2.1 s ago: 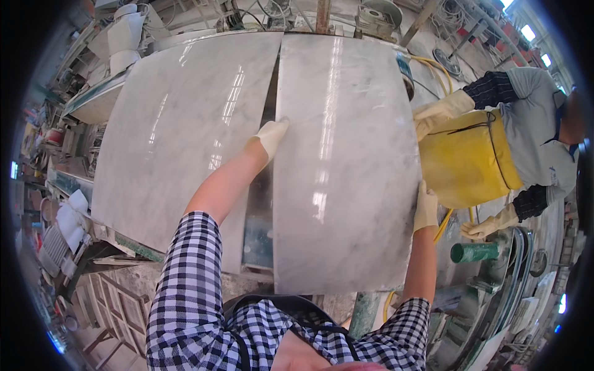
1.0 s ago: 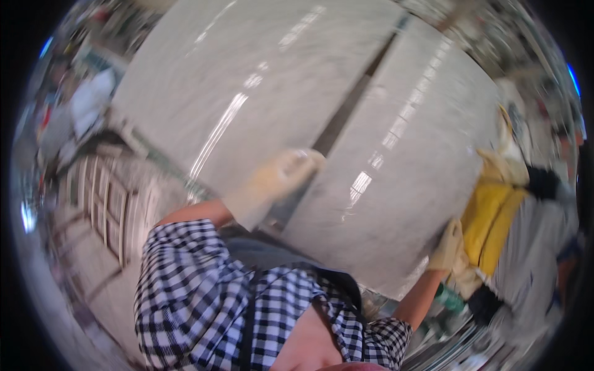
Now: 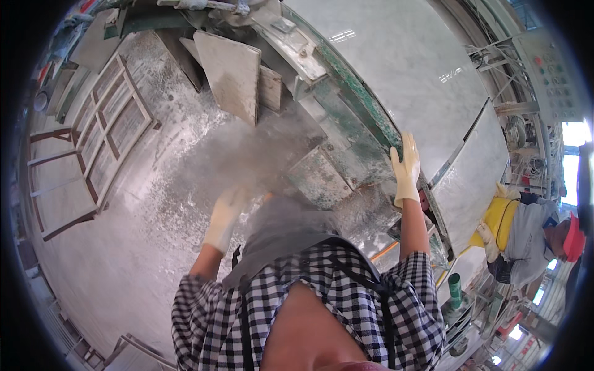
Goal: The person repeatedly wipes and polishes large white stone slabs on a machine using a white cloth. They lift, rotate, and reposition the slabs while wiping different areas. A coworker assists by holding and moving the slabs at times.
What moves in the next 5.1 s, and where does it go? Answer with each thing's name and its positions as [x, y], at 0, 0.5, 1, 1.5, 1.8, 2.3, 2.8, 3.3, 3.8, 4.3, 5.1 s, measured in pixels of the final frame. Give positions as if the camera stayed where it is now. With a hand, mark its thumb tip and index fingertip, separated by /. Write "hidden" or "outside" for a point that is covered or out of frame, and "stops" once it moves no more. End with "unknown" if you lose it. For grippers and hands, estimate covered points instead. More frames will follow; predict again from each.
white marble slab: [381, 37] [381, 37] [381, 37] [381, 37] [381, 37] [373, 23] [372, 23] [368, 25] [352, 33] [338, 48] [342, 54]
left hand: [241, 191]/[243, 188] [246, 153]/[254, 153] [283, 74]/[290, 82] outside outside outside/[346, 3] outside outside outside outside [267, 3]/[265, 1]
right hand: [394, 149]/[406, 132] [391, 135]/[405, 126] [391, 134]/[407, 134] [391, 142]/[404, 147] [388, 144]/[402, 152] [392, 141]/[404, 148] [394, 52]/[412, 55] [417, 46]/[415, 58] [400, 57]/[389, 64] [396, 45]/[388, 53] [407, 48]/[396, 52]

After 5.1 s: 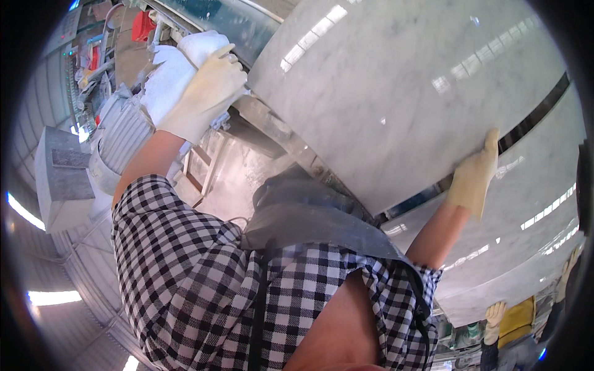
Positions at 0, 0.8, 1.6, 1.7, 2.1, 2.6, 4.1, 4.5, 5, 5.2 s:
white marble slab: [399, 83] [404, 77] [428, 38] [426, 37] [406, 19] [379, 48] [365, 69] [368, 68] [372, 85] [374, 86]
white cloth: [181, 83] [183, 76] [167, 59] [167, 59] [167, 59] [167, 59] [182, 99] [190, 95] stops
left hand: [240, 87]/[236, 85] [253, 77]/[243, 78] outside outside outside [245, 34]/[249, 12] [209, 66]/[207, 68] [216, 70]/[214, 70] [213, 74]/[208, 74] [213, 72]/[209, 72]
right hand: [497, 122]/[480, 113] [502, 132]/[485, 125] [518, 93]/[508, 90] [518, 92]/[508, 89] [498, 62]/[488, 62] [499, 49]/[492, 60] [508, 67]/[498, 72] [518, 71]/[513, 77] [524, 76]/[522, 80] [524, 75]/[518, 76]

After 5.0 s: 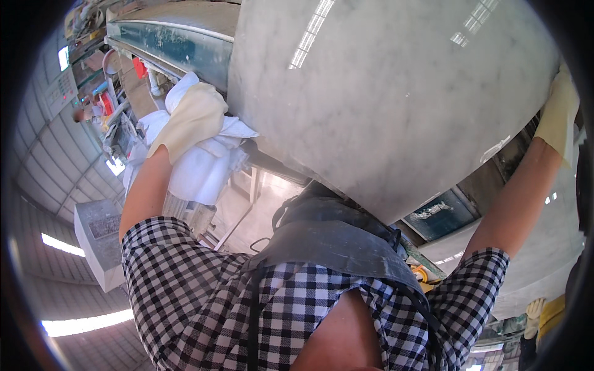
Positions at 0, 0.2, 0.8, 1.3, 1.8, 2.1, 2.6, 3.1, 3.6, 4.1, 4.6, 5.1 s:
white marble slab: [390, 74] [393, 76] [372, 85] [378, 95] [383, 94] [386, 92] [380, 84] [381, 81] [394, 77] [386, 80] [420, 75] [369, 72]
left hand: [218, 115]/[213, 116] [217, 113]/[213, 113] [213, 113]/[210, 112] [210, 110]/[207, 107] [198, 115]/[203, 110] [202, 95]/[199, 90] [206, 127]/[200, 113] [208, 132]/[207, 110] [209, 129]/[207, 109] [207, 138]/[206, 119] [204, 136]/[201, 120] [214, 120]/[208, 105]

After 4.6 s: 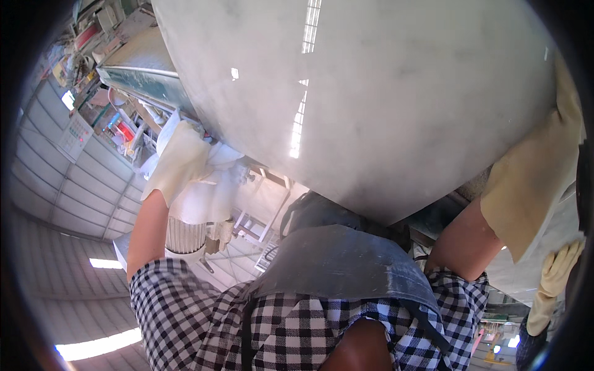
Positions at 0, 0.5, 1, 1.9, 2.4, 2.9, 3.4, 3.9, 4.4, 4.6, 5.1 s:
white marble slab: [367, 74] [318, 67] outside outside [358, 57] [367, 103] [324, 2] stops
white cloth: [206, 181] [202, 177] [194, 169] stops
left hand: [205, 164]/[198, 150] [209, 148]/[200, 135] [178, 4]/[192, 9] [210, 41]/[179, 39] [198, 37]/[172, 31] [231, 17]/[202, 2] [321, 204]/[323, 198] [333, 219]/[334, 208] [332, 236]/[334, 229] [337, 232]/[339, 225] [331, 225]/[337, 219]

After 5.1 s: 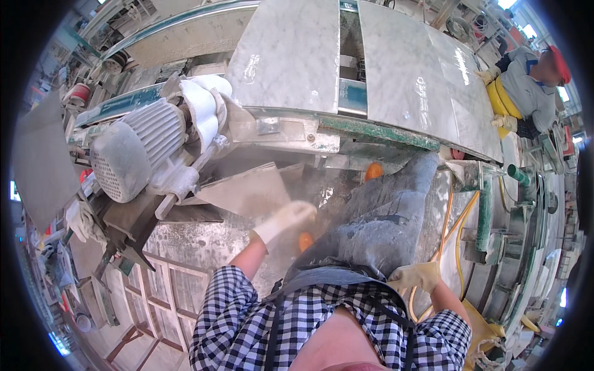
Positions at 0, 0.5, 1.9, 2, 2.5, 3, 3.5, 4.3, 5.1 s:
left hand: [312, 211]/[315, 212] [275, 110]/[269, 84] [255, 52]/[251, 52] [262, 34]/[259, 39] [278, 23]/[265, 48] outside outside outside/[255, 6] outside
right hand: [385, 285]/[391, 288] [420, 96]/[423, 83] [394, 81]/[400, 73] [398, 88]/[401, 81] [396, 62]/[402, 74] outside outside outside outside

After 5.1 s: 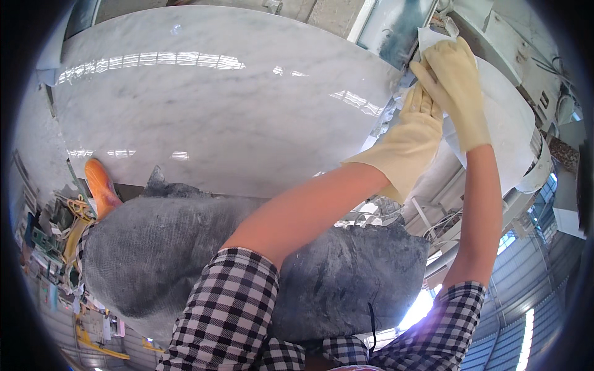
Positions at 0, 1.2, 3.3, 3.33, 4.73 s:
white marble slab: [218, 102] [220, 121] [218, 95] [219, 93] [226, 110]
left hand: [431, 128]/[431, 82] [309, 68]/[327, 39] [177, 164]/[190, 166] [176, 163]/[189, 163] [189, 166]/[192, 162]
right hand: [431, 63]/[430, 64] [283, 163]/[274, 174] [279, 173]/[270, 164] [280, 173]/[271, 164] [403, 83]/[396, 74]

